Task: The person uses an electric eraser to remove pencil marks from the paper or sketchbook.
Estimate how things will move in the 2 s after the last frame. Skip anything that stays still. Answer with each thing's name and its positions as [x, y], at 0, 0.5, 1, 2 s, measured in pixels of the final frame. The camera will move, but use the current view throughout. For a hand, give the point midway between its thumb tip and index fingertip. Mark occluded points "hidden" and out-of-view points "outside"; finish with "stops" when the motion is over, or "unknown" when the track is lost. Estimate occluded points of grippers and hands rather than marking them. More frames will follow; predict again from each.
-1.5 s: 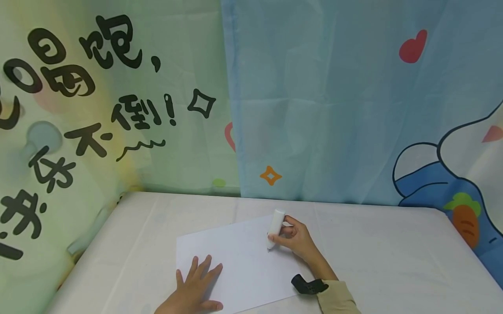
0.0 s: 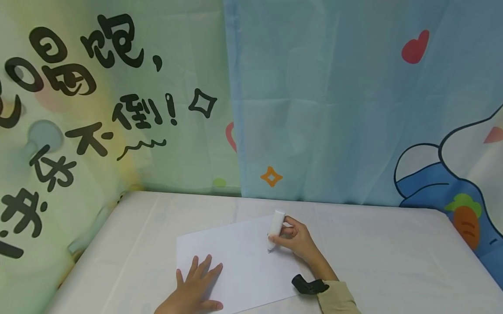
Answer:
white electric eraser: [276, 229] [276, 228] [282, 220] [336, 268]
right hand: [288, 224] [288, 224] [292, 219] [343, 257]

